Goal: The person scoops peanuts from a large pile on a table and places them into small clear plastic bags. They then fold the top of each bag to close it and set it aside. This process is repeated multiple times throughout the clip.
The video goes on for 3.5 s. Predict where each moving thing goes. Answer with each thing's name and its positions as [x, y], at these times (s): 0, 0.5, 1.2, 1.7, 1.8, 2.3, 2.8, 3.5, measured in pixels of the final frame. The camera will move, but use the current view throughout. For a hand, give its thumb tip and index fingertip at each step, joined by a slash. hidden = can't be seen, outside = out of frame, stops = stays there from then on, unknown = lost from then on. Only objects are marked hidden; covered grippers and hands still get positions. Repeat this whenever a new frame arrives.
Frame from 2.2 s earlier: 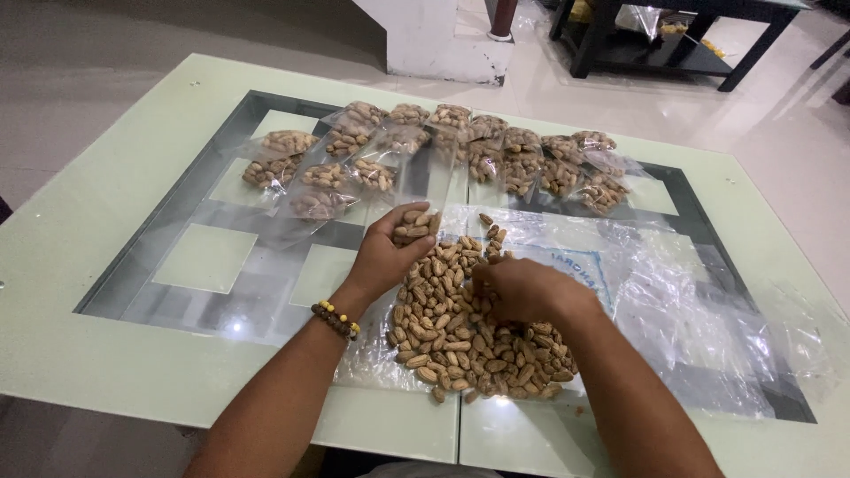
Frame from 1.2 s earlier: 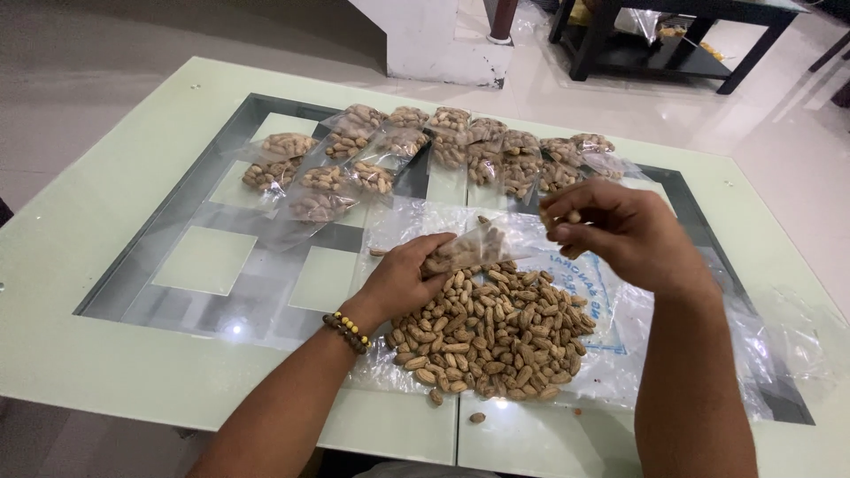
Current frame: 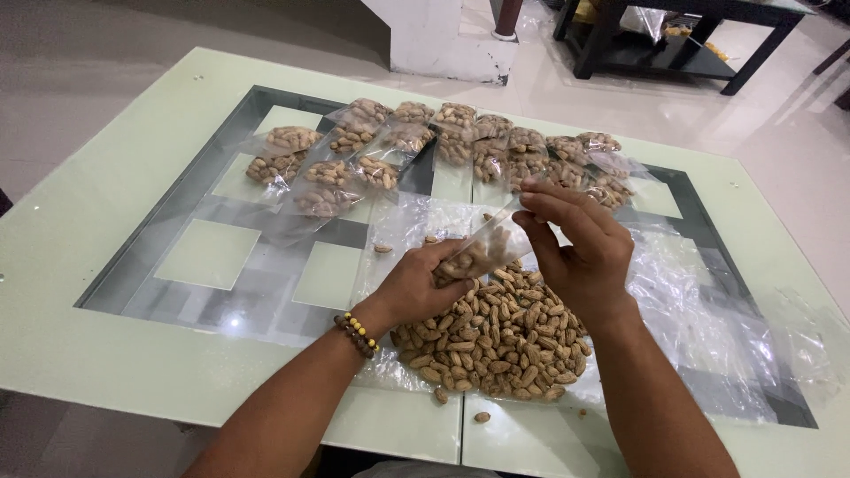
small clear bag of peanuts: [473, 256] [426, 217] [478, 264] [495, 249] [504, 242] [539, 243] [574, 236] [578, 233]
left hand: [472, 284]/[478, 248] [441, 227]/[438, 207] [482, 289]/[479, 214] [474, 301]/[474, 236] [488, 307]/[471, 229] [488, 463]/[498, 443] [410, 261]/[416, 256] [459, 440]/[459, 397]
right hand: [521, 210]/[520, 198] [505, 228]/[496, 221] [480, 302]/[471, 264] [501, 268]/[507, 237] [505, 259]/[509, 224] [535, 259]/[548, 225] [568, 255]/[593, 208] [575, 246]/[596, 210]

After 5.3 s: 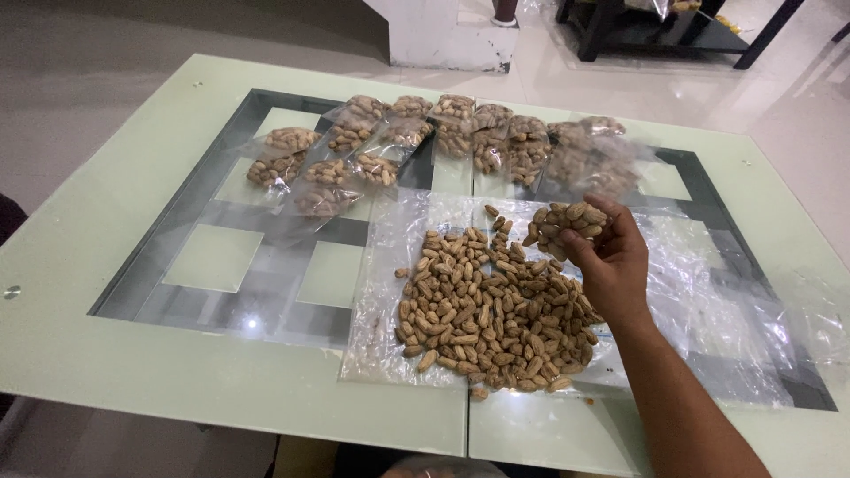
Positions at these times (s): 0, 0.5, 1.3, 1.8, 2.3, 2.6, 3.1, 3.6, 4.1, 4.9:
small clear bag of peanuts: [567, 222] [572, 220] [513, 250] [494, 240] [503, 258] [503, 259] [503, 266] [503, 269] [512, 278] [505, 276]
left hand: outside/[466, 471] [499, 425]/[484, 403] [513, 283]/[516, 239] [493, 269]/[501, 238] [496, 257]/[505, 233] [482, 238]/[493, 235] [503, 259]/[507, 248] [500, 257]/[505, 254] [502, 241]/[512, 234] [503, 252]/[507, 253]
right hand: [564, 232]/[585, 195] [571, 235]/[587, 200] [525, 266]/[524, 245] [507, 265]/[509, 243] [526, 252]/[521, 247] [531, 247]/[523, 246] [514, 257]/[508, 252] [513, 254]/[510, 249] [529, 249]/[532, 239] [516, 253]/[514, 254]

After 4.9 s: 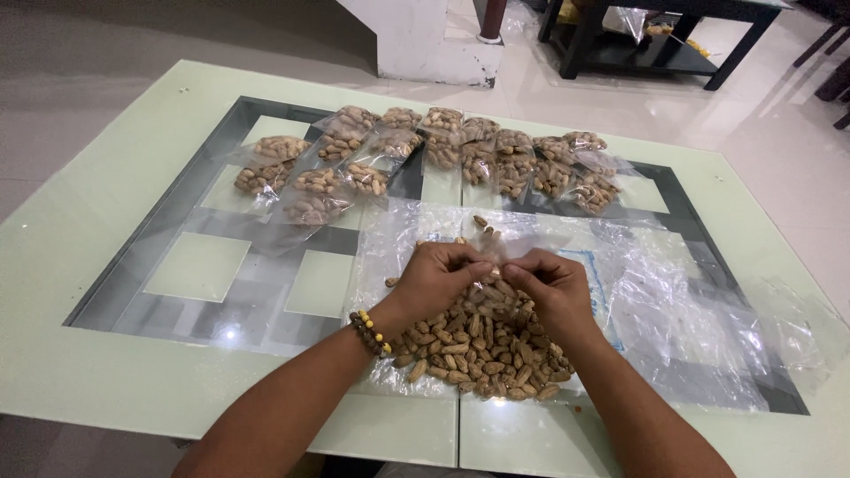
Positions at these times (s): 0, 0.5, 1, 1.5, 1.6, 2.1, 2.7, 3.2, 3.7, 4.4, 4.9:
small clear bag of peanuts: [495, 288] [493, 291] [494, 295] [497, 283] [498, 285] [491, 287] [490, 291] [493, 271] [492, 263] stops
left hand: [493, 265]/[497, 266] [488, 266]/[493, 270] [485, 270]/[494, 260] [479, 260]/[493, 252] [483, 261]/[495, 252] [477, 262]/[493, 255] [469, 262]/[494, 250] [483, 265]/[488, 251] [479, 249]/[485, 247] [477, 258]/[462, 268] [468, 258]/[452, 268]
right hand: [505, 265]/[503, 266] [503, 270]/[498, 268] [512, 273]/[506, 269] [517, 266]/[506, 257] [518, 265]/[507, 254] [506, 275]/[499, 264] [513, 267]/[507, 262] [512, 262]/[506, 259] [522, 256]/[509, 264] [517, 262]/[522, 275] [526, 255]/[530, 264]

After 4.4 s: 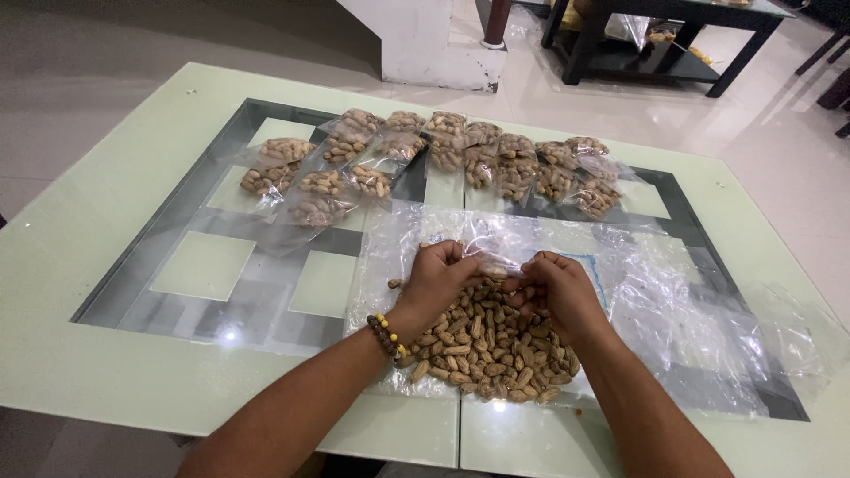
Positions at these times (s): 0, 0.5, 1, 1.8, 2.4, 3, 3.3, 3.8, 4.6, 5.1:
small clear bag of peanuts: [495, 264] [498, 259] [489, 271] [497, 287] [502, 282] [519, 267] [519, 270] [388, 141] [328, 164] [328, 164]
small clear plastic bag: hidden hidden hidden hidden hidden hidden hidden hidden [713, 315] [687, 310]
left hand: [482, 261]/[467, 271] [473, 261]/[457, 270] [479, 264]/[473, 268] [497, 279]/[506, 271] [487, 262]/[493, 260] [489, 256]/[469, 241] [489, 249]/[500, 265] [368, 133]/[371, 134] [311, 162]/[318, 152] [506, 332]/[502, 295]
right hand: [521, 266]/[527, 279] [530, 258]/[534, 268] [504, 280]/[502, 273] [503, 283]/[504, 283] [534, 269]/[531, 276] [566, 257]/[561, 259] [566, 259]/[565, 257] [551, 269]/[559, 235] [717, 269]/[727, 292] [693, 267]/[696, 267]

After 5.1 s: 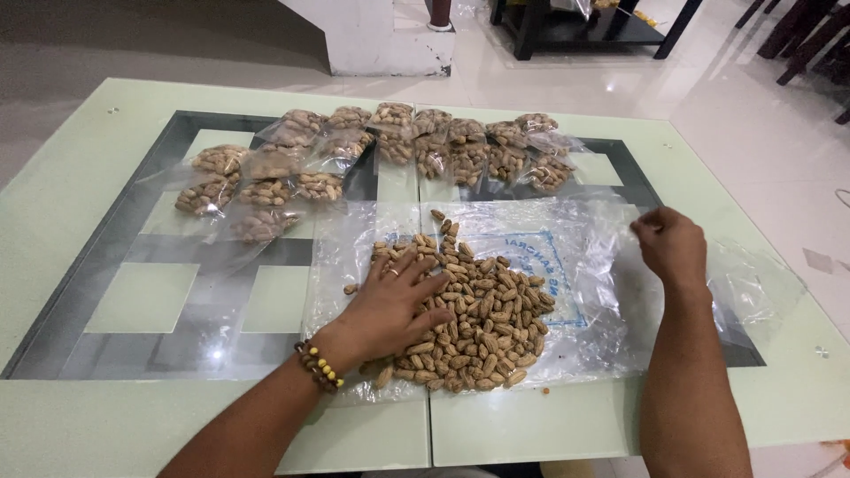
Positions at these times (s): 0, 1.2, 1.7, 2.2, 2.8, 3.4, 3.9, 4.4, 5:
small clear plastic bag: [635, 266] [377, 316] [411, 354] [384, 356] [416, 293] [420, 296] [423, 265] [424, 255] [408, 264]
left hand: [454, 311]/[452, 275] [358, 242]/[357, 274] [438, 335]/[426, 333] [393, 314]/[416, 303] [390, 273]/[425, 251] [409, 274]/[397, 308] [391, 260]/[391, 241] [386, 243]/[385, 221] [346, 220]/[361, 231]
right hand: [636, 224]/[640, 223] [467, 267]/[458, 236] [440, 325]/[423, 298] [424, 323]/[428, 313] [476, 254]/[483, 268] [476, 267]/[464, 274] [503, 237]/[475, 245] [499, 234]/[473, 227] [478, 249]/[452, 253]

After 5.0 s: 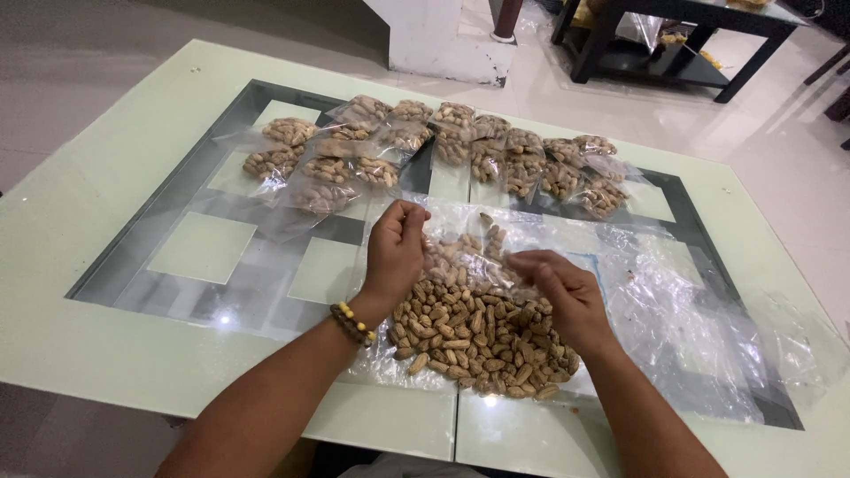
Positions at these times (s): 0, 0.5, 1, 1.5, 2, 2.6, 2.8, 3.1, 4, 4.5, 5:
small clear plastic bag: [471, 263] [479, 267] [509, 278] [497, 295] [504, 287] [467, 254] stops
handful of peanuts: hidden hidden hidden hidden hidden [498, 294] [501, 294] [539, 261] [533, 208] [531, 203] [533, 199]
left hand: [420, 210]/[430, 223] [432, 212]/[437, 229] [509, 327]/[519, 237] [503, 334]/[519, 247] [497, 309]/[510, 246] [468, 288]/[463, 204] [471, 301]/[471, 215] [474, 300]/[472, 213] [484, 294]/[462, 198] stops
right hand: [545, 260]/[515, 260] [549, 265]/[521, 266] [571, 272]/[502, 269] [508, 301]/[493, 294] [516, 291]/[506, 288] [482, 306]/[479, 288] [489, 294]/[485, 285] [542, 246]/[531, 243] [536, 192]/[537, 180] [539, 183]/[538, 173] [543, 185]/[540, 175]

